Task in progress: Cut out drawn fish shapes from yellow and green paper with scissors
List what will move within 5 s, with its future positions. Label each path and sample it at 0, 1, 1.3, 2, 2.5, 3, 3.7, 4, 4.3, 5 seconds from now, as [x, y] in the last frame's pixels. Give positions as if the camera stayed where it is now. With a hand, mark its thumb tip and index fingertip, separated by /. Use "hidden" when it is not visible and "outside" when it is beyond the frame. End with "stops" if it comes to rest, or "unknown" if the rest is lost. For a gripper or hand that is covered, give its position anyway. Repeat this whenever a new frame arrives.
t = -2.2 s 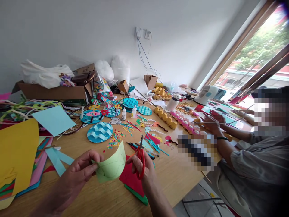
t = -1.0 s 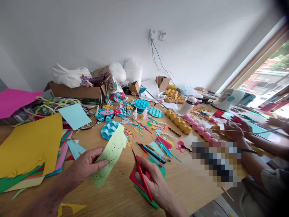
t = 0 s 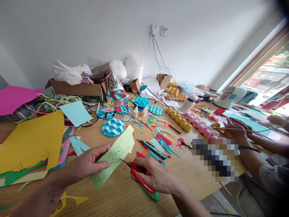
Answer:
red-handled scissors: [137, 174] [135, 178] [135, 179] [134, 181] [133, 183] [134, 184] [132, 187] [134, 193] [139, 198] [148, 203]
light green paper with large fish drawing: [110, 160] [109, 167] [110, 168] [111, 170] [110, 176] [110, 177] [111, 182] [111, 184] [116, 188] [125, 191]
left hand: [112, 164]/[121, 149] [109, 171]/[123, 157] [111, 174]/[125, 161] [112, 172]/[124, 154] [118, 173]/[125, 161] [118, 175]/[125, 164] [122, 171]/[123, 173] [124, 174]/[124, 175] [131, 181]/[131, 181] [140, 185]/[143, 185]
right hand: [130, 173]/[135, 179] [133, 177]/[138, 183] [132, 177]/[139, 183] [126, 180]/[132, 188] [125, 175]/[130, 188] [124, 176]/[133, 189] [122, 180]/[130, 192] [123, 184]/[132, 194] [128, 189]/[137, 199] [138, 190]/[146, 201]

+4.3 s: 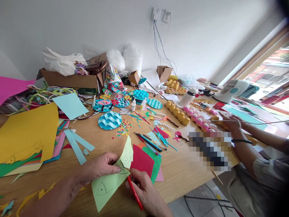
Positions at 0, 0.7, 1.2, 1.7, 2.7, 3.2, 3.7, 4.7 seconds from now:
red-handled scissors: [133, 189] [141, 192] [147, 191] [156, 170] [115, 135] [110, 123] [109, 124] [100, 163]
light green paper with large fish drawing: [110, 180] [119, 182] [121, 185] [113, 175] [96, 144] [89, 121] [88, 123] [63, 120]
left hand: [125, 173]/[125, 172] [134, 177]/[138, 176] [136, 181]/[139, 182] [126, 158]/[117, 164] [94, 142]/[103, 139] [94, 120]/[98, 114] [86, 127]/[93, 126] [80, 128]/[76, 134]
right hand: [122, 180]/[131, 189] [132, 181]/[140, 191] [139, 181]/[146, 194] [145, 172]/[148, 170] [98, 143]/[108, 135] [96, 130]/[103, 124] [98, 130]/[104, 125] [95, 159]/[100, 166]

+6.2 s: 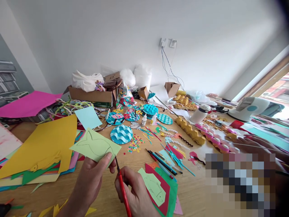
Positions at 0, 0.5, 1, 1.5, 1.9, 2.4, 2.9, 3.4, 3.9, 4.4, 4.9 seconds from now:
red-handled scissors: [122, 184] [123, 185] [123, 184] [125, 185] [126, 185] [127, 184] [127, 184] [127, 184] [128, 186] stops
light green paper with large fish drawing: [96, 145] [98, 146] [99, 147] [102, 148] [104, 149] [105, 149] [106, 151] [106, 152] [108, 153] [109, 154] [109, 155]
left hand: [114, 152]/[113, 164] [116, 153]/[114, 163] [116, 154]/[115, 163] [117, 156]/[116, 166] [120, 157]/[118, 167] [121, 157]/[118, 166] [121, 159]/[117, 172] [120, 157]/[114, 168] [120, 159]/[115, 172] [121, 159]/[116, 169] [121, 161]/[116, 168]
right hand: [116, 177]/[120, 189] [115, 175]/[120, 189] [116, 175]/[121, 190] [117, 179]/[117, 190] [119, 178]/[118, 190] [121, 177]/[122, 192] [120, 176]/[120, 190] [120, 178]/[125, 194] [121, 179]/[125, 196] [122, 180]/[126, 197] [122, 183]/[127, 198]

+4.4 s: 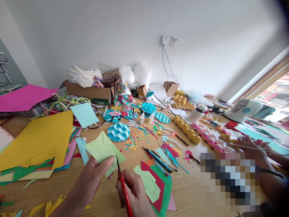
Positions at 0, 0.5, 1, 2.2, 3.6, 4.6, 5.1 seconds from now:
light green paper with large fish drawing: [104, 151] [105, 152] [106, 153] [108, 154] [107, 155] stops
left hand: [117, 156]/[111, 166] [116, 159]/[111, 165] [117, 157]/[112, 168] [120, 159]/[117, 158] [118, 160]/[117, 157] [117, 159]/[115, 161] [118, 160]/[115, 163]

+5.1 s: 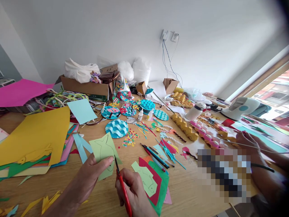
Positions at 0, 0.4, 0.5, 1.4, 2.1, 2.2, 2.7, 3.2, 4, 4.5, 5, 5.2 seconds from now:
light green paper with large fish drawing: [104, 153] [104, 153] [105, 153] [107, 154] [106, 155] [106, 155] [107, 155] [108, 155] [109, 157] stops
left hand: [115, 157]/[112, 159] [115, 156]/[114, 156] [115, 155]/[114, 156] [117, 155]/[114, 156] [115, 156]/[116, 156] [115, 156]/[117, 156] [115, 156]/[113, 163] [117, 156]/[113, 163] [116, 157]/[115, 164] [115, 154]/[117, 160] [116, 156]/[119, 160] [116, 155]/[119, 159]

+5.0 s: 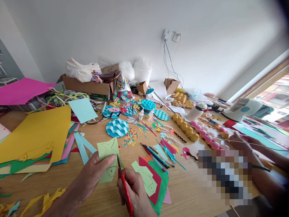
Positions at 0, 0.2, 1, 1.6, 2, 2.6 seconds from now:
left hand: [117, 155]/[119, 158] [116, 154]/[119, 158] [117, 156]/[122, 152] [118, 157]/[123, 154] [117, 157]/[122, 154] [117, 159]/[116, 162]

